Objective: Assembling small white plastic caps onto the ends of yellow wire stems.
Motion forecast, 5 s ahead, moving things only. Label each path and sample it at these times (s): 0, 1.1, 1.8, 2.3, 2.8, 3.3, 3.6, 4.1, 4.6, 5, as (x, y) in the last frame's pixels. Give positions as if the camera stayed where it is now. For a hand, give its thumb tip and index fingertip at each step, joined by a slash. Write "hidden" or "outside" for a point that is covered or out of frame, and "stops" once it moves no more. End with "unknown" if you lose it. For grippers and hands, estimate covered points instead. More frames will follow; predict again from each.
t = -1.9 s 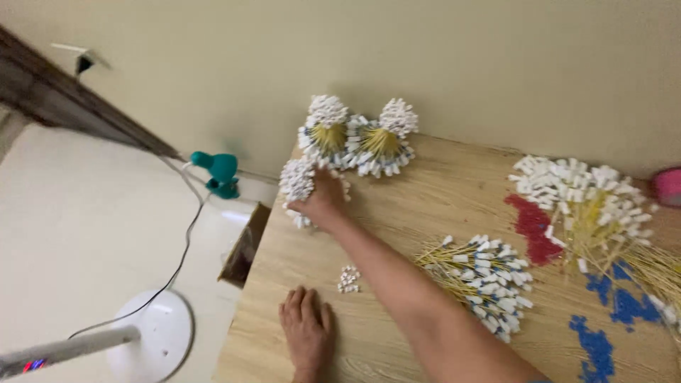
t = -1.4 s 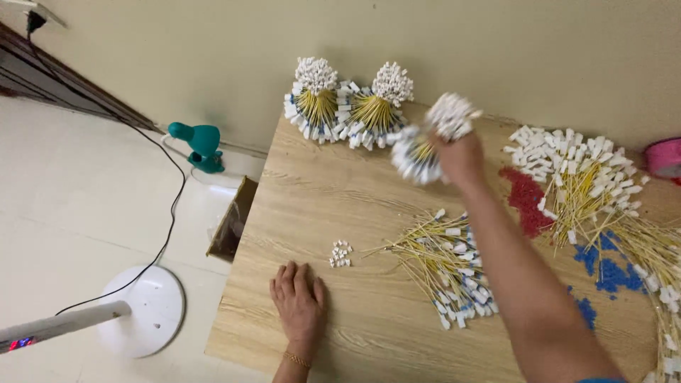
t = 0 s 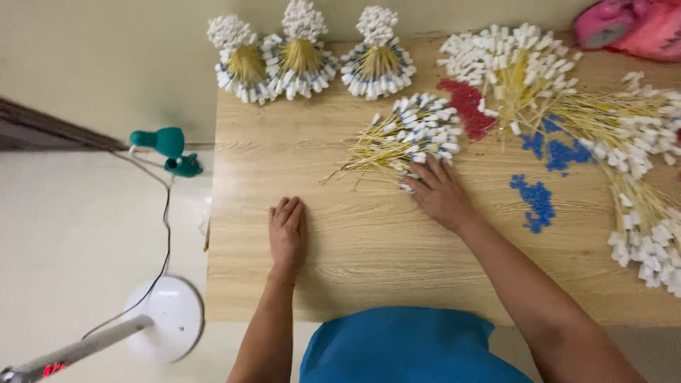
yellow wire with white connector: hidden (383, 177) (388, 194) (374, 195) (372, 192) (391, 198) (367, 195) (366, 200) (366, 201) (375, 212)
left hand: (302, 212)/(300, 202) (364, 212)/(366, 203) (373, 203)/(378, 202) (367, 199)/(370, 200) (363, 199)/(371, 194) (360, 196)/(366, 196) (351, 197)/(360, 190) (356, 202)/(363, 200) (350, 201)/(362, 203) (330, 210)/(339, 213)
right hand: (413, 195)/(406, 176) (402, 184)/(406, 180) (414, 196)/(412, 190) (379, 201)/(379, 187) (379, 195)/(383, 192) (370, 201)/(373, 197) (373, 198)/(377, 198) (370, 200)/(374, 202) (370, 200)/(374, 203) (378, 215)/(382, 215)

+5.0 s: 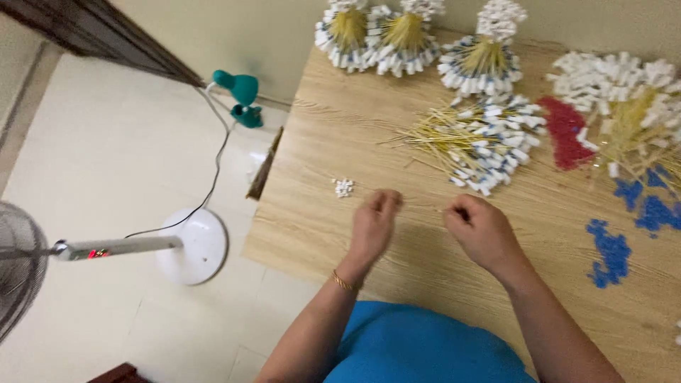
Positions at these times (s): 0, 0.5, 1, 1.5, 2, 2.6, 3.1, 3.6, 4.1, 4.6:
yellow wire with white connector: (445, 211) (448, 209) (448, 202) (449, 205) (446, 208) (437, 222) (432, 230) stops
yellow wire with white connector: hidden hidden hidden hidden hidden hidden (443, 174) (458, 195) (458, 193) (442, 194)
small white plastic cap: hidden hidden (417, 195) (438, 203) (439, 208) hidden hidden hidden (403, 225) (403, 225)
left hand: (393, 196)/(400, 201) (336, 183)/(335, 180) (409, 198)/(411, 190) (428, 206)/(436, 199) (430, 209)/(438, 202) (403, 223)/(405, 219) (411, 215)/(411, 207) (458, 200)/(458, 194) (422, 202)/(419, 201) (431, 202)/(430, 198)
right hand: (446, 215)/(448, 217) (450, 211)/(451, 218) (452, 205)/(451, 211) (456, 207)/(459, 214) (451, 211)/(451, 214) (451, 208)/(453, 209) (461, 191)/(471, 182) (474, 201)/(483, 196) (496, 199)/(502, 195) (451, 200)/(453, 193)

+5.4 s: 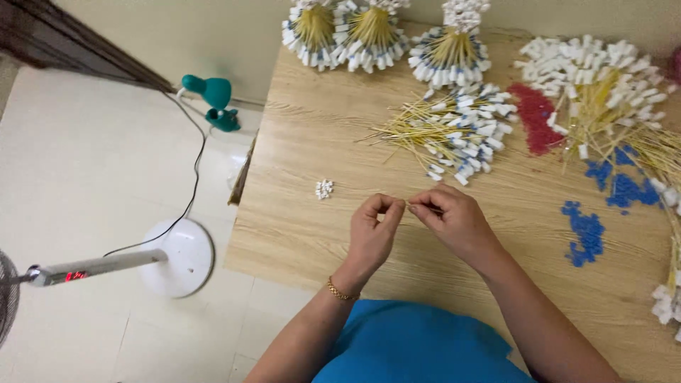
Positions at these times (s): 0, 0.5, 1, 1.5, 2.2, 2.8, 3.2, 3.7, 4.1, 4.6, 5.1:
yellow wire with white connector: (409, 202) (415, 205) (420, 197) (419, 199) (421, 196) (421, 200) (420, 201) (419, 204) (407, 213) (417, 219) (417, 219)
yellow wire with white connector: hidden hidden hidden hidden hidden hidden hidden hidden hidden (436, 168) (426, 189)
left hand: (401, 205)/(403, 208) (332, 186)/(327, 179) (357, 180)/(354, 177) (405, 202)/(410, 195) (400, 200)/(405, 188) (401, 203)/(405, 194) (402, 203)/(408, 195) (406, 206)/(410, 200) (397, 215)/(400, 211) (392, 209)/(391, 198) (437, 195)/(440, 192)
right hand: (413, 208)/(414, 203) (416, 209)/(419, 209) (421, 198)/(423, 204) (423, 199)/(424, 205) (425, 199)/(427, 204) (424, 202)/(425, 204) (423, 202)/(426, 203) (421, 208)/(424, 209) (411, 213)/(415, 214) (459, 184)/(465, 180) (457, 191)/(463, 185)

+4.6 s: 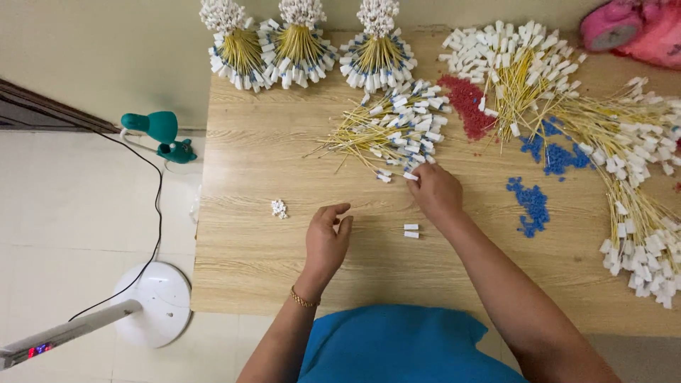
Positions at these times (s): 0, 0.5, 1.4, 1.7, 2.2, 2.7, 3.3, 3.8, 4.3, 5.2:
yellow wire with white connector: (387, 168) (366, 200) (356, 202) (357, 204) (360, 204) (366, 210) (367, 204) (374, 203) (375, 207) (371, 211)
left hand: (350, 219)/(347, 207) (382, 200)/(385, 197) (347, 202)/(353, 198) (349, 204)/(355, 203) (353, 204)/(356, 204) (295, 214)/(290, 213) (301, 208)/(298, 207) (359, 206)/(361, 197) (363, 210)/(365, 200) (362, 213)/(366, 206)
right hand: (411, 181)/(416, 175) (398, 194)/(401, 188) (372, 202)/(375, 200) (371, 204)/(373, 204) (371, 205)/(373, 207) (376, 210)/(381, 213) (374, 204)/(379, 210) (381, 201)/(384, 207) (381, 206)/(386, 207) (375, 209)/(377, 213)

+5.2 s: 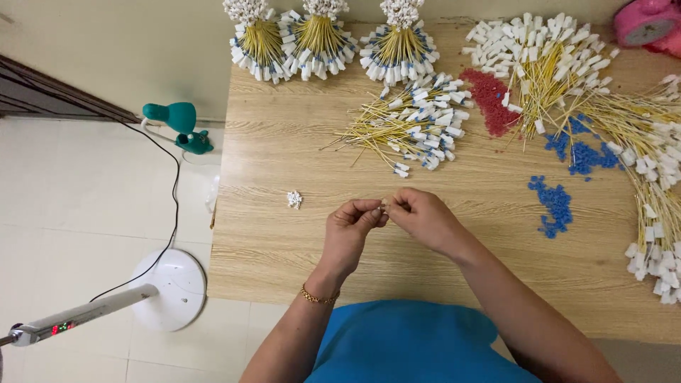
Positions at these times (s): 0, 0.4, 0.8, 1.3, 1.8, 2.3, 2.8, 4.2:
yellow wire with white connector: hidden hidden (379, 165) (377, 190) (386, 195) (385, 198) (381, 198) (390, 204)
small white plastic cap: (381, 209) hidden hidden hidden hidden hidden hidden (359, 215)
left hand: (376, 210)/(380, 204) (374, 214)/(377, 209) (361, 225)/(362, 215) (392, 198)/(393, 191) (376, 203)/(375, 204) (371, 201)/(376, 200) (371, 199)/(375, 202) (297, 209)/(290, 210)
right hand: (389, 207)/(391, 211) (385, 210)/(393, 215) (395, 187)/(404, 178) (407, 202)/(411, 190) (394, 201)/(398, 185) (394, 197)/(397, 198) (386, 203)/(387, 202) (390, 207)/(394, 212)

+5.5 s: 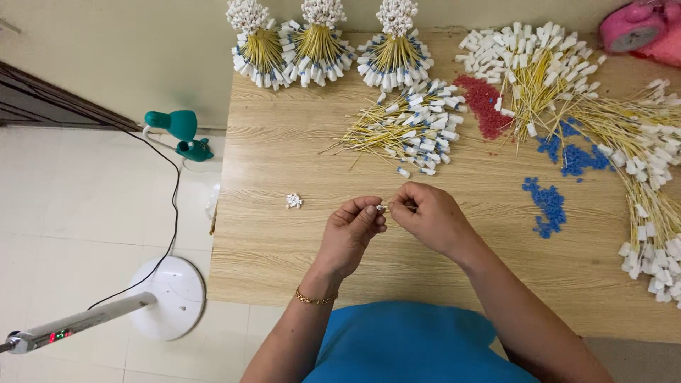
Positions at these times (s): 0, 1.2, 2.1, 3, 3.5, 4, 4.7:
yellow wire with white connector: (382, 159) (382, 159) (382, 159) (385, 180) (406, 199) (384, 202) (386, 204)
left hand: (370, 208)/(378, 202) (369, 208)/(376, 202) (374, 210)/(378, 205) (387, 197)/(381, 175) (368, 205)/(366, 207) (367, 201)/(375, 202) (377, 207)/(379, 208)
right hand: (392, 206)/(398, 211) (392, 208)/(398, 211) (386, 210)/(390, 214) (404, 197)/(407, 191) (443, 198)/(444, 187) (390, 207)/(392, 205) (393, 206)/(394, 207)

